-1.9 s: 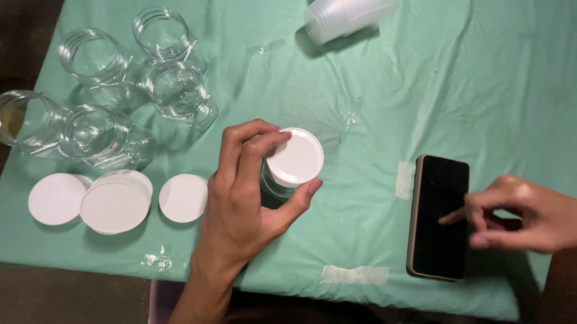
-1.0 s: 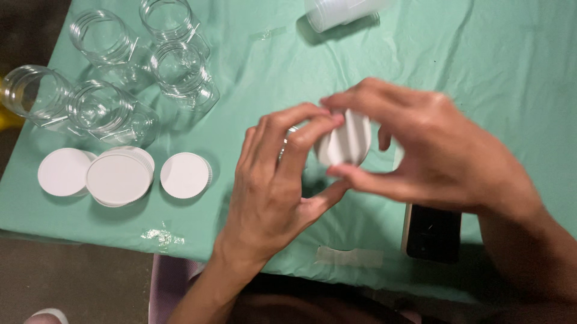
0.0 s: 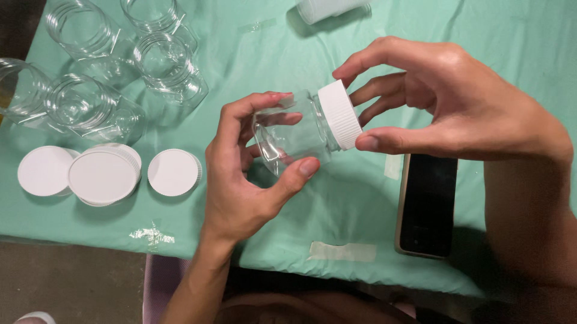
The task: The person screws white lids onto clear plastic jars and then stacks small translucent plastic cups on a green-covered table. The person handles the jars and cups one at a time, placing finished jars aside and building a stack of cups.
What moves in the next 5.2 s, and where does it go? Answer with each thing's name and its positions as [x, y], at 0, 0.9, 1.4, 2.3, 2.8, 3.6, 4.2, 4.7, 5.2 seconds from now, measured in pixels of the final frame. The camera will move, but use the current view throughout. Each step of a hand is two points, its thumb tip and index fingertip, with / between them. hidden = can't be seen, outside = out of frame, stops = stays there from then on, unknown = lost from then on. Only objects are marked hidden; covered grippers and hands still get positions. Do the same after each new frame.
clear plastic jar: [290, 133] [311, 145] [306, 146] [299, 139] [320, 158] [302, 151] [304, 150] [307, 147] [310, 159]
white screw lid: [340, 115] [326, 97] [327, 103] [325, 99] [342, 112] [323, 105] [325, 103] [335, 104] [330, 111]
left hand: [316, 163]/[276, 98] [325, 166]/[273, 108] [333, 169]/[279, 96] [330, 157]/[276, 104] [333, 178]/[283, 107] [326, 169]/[273, 99] [328, 165]/[271, 103] [336, 162]/[269, 98] [334, 175]/[267, 102]
right hand: [363, 148]/[339, 83] [347, 136]/[347, 65] [340, 154]/[342, 95] [335, 147]/[329, 65] [370, 144]/[344, 67] [346, 149]/[343, 63] [354, 143]/[346, 57] [354, 147]/[338, 45] [360, 153]/[340, 65]

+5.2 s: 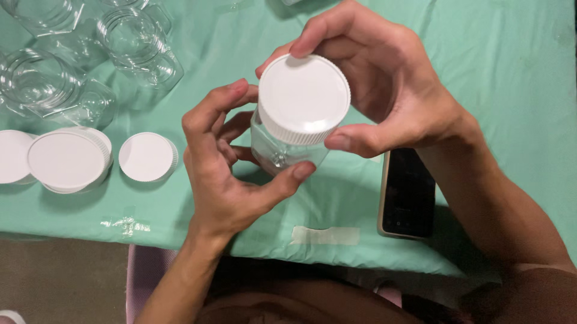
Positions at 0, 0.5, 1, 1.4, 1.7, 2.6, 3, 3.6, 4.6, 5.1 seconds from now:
clear plastic jar: [287, 148] [282, 136] [283, 136] [288, 142] [289, 149] [285, 147] [283, 144] [276, 144] [278, 138] [284, 148]
white screw lid: [304, 97] [305, 84] [306, 90] [310, 95] [308, 94] [304, 94] [298, 91] [283, 87] [293, 87] [291, 92]
left hand: [313, 165]/[239, 88] [310, 156]/[239, 86] [312, 158]/[239, 83] [311, 162]/[241, 87] [305, 167]/[243, 92] [309, 168]/[233, 98] [305, 163]/[229, 98] [300, 156]/[220, 93] [304, 156]/[222, 92] [309, 166]/[230, 89]
right hand: [336, 141]/[313, 47] [336, 133]/[313, 38] [315, 132]/[318, 14] [336, 133]/[324, 31] [346, 145]/[329, 44] [337, 138]/[321, 33] [326, 128]/[305, 22] [323, 125]/[310, 25] [321, 135]/[306, 16] [318, 120]/[311, 10]

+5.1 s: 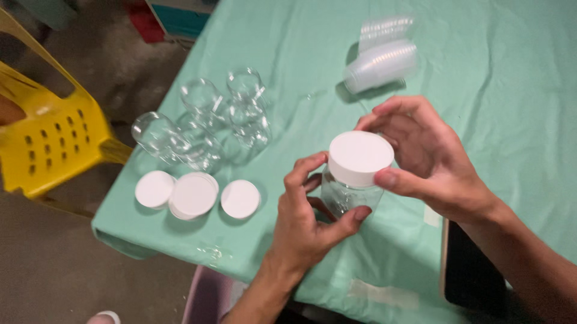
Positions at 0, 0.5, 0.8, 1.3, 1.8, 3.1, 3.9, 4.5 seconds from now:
clear plastic jar: [350, 195] [350, 190] [348, 184] [342, 190] [349, 189] [357, 196] [359, 200] [361, 205]
white screw lid: [361, 157] [365, 153] [355, 150] [357, 158] [354, 154] [368, 163] [375, 167] [377, 166]
left hand: [369, 212]/[317, 152] [371, 209]/[319, 153] [364, 205]/[312, 150] [358, 210]/[305, 149] [356, 207]/[305, 145] [367, 220]/[311, 149] [376, 221]/[315, 149] [378, 222]/[316, 150]
right hand: [379, 175]/[376, 109] [379, 167]/[372, 103] [384, 161]/[363, 111] [377, 186]/[365, 155] [385, 178]/[359, 141] [387, 195]/[367, 116] [380, 192]/[372, 124] [398, 188]/[377, 110]

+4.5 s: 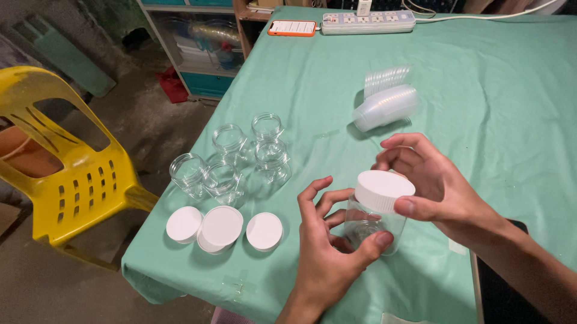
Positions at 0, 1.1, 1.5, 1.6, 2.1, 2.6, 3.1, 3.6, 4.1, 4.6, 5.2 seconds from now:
clear plastic jar: [373, 227] [373, 222] [325, 141] [309, 141] [315, 140] stops
white screw lid: [385, 190] [387, 182] [334, 122] [310, 120] [315, 120] stops
clear plastic jar: [273, 161] [273, 161] [273, 161] [273, 161] [273, 161] [299, 172] [341, 223] [379, 251] [402, 248] [437, 181] [414, 182]
white screw lid: [264, 231] [264, 231] [264, 231] [264, 231] [264, 231] [279, 256] [507, 310] [491, 217] [420, 208] [463, 140] [428, 145]
left hand: [389, 233]/[331, 176] [382, 231]/[326, 174] [293, 230]/[281, 210] [272, 247]/[272, 226] [250, 196]/[259, 173] [300, 199]/[303, 179] [346, 253]/[355, 227] [391, 283]/[387, 208] [433, 256]/[382, 183] [462, 190]/[415, 107] [434, 184]/[398, 117]
right hand: [403, 201]/[381, 143] [391, 199]/[384, 149] [319, 142]/[331, 102] [300, 137]/[309, 98] [298, 254]/[280, 232] [280, 293]/[284, 262] outside/[488, 302] [506, 240]/[489, 210] [445, 252]/[415, 189] [495, 166]/[461, 115] [476, 156]/[445, 113]

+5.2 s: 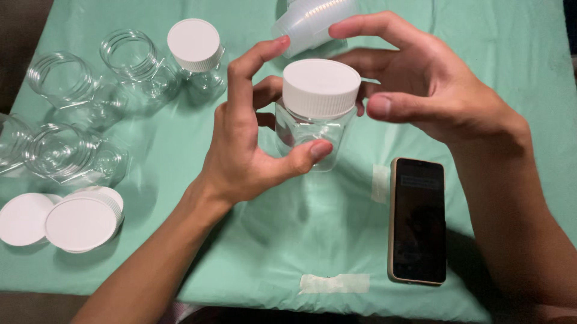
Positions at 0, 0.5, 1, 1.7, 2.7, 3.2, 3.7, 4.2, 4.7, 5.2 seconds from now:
clear plastic jar: [311, 135] [313, 141] [315, 147] [313, 147] [309, 148] [304, 152] [205, 169] [174, 145] [191, 129] [191, 129]
white screw lid: [321, 87] [326, 103] [328, 107] [329, 109] [320, 108] [312, 107] [204, 130] [159, 113] [176, 106] [176, 106]
left hand: [325, 147]/[274, 45] [329, 159]/[281, 51] [330, 158]/[280, 52] [334, 160]/[279, 54] [323, 162]/[276, 53] [323, 159]/[269, 55] [241, 164]/[212, 120] [198, 144]/[184, 113] [80, 211]/[34, 189] [95, 208]/[84, 200]
right hand: [368, 113]/[340, 37] [355, 121]/[336, 41] [354, 135]/[337, 26] [374, 133]/[330, 34] [352, 119]/[326, 22] [338, 125]/[325, 47] [352, 97]/[342, 34] [342, 118]/[332, 87] [365, 98]/[363, 69] [368, 95]/[368, 67]

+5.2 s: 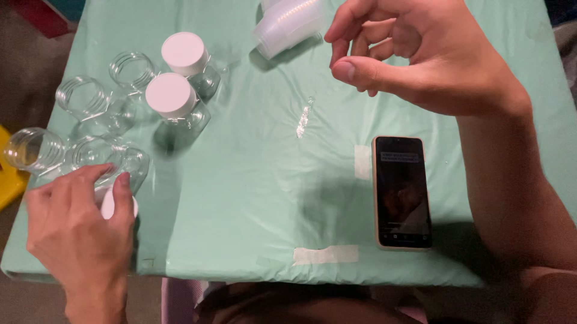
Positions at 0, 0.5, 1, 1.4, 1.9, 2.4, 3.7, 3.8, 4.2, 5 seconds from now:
clear plastic jar: [106, 163] [120, 165] [237, 123] [222, 146] [282, 156] [261, 145] [276, 167] stops
white screw lid: [113, 204] [120, 208] [247, 196] [316, 90] [326, 77] [302, 75] [273, 127] [282, 129] [272, 131] [275, 136]
left hand: [116, 193]/[106, 186] [139, 182]/[125, 179] [248, 157]/[230, 155] [231, 163]/[212, 161] [293, 179]/[273, 146] [280, 171]/[236, 129] [282, 174]/[230, 112] [284, 176]/[231, 114] [285, 179]/[231, 117] [284, 181]/[233, 121]
right hand: [337, 68]/[335, 43] [344, 77]/[340, 52] [260, 211]/[261, 178] [325, 136]/[301, 71] [325, 118]/[311, 43] [319, 103]/[309, 39] [296, 152]/[277, 116] [291, 159]/[281, 116] [292, 163]/[270, 94] [291, 162]/[273, 99]

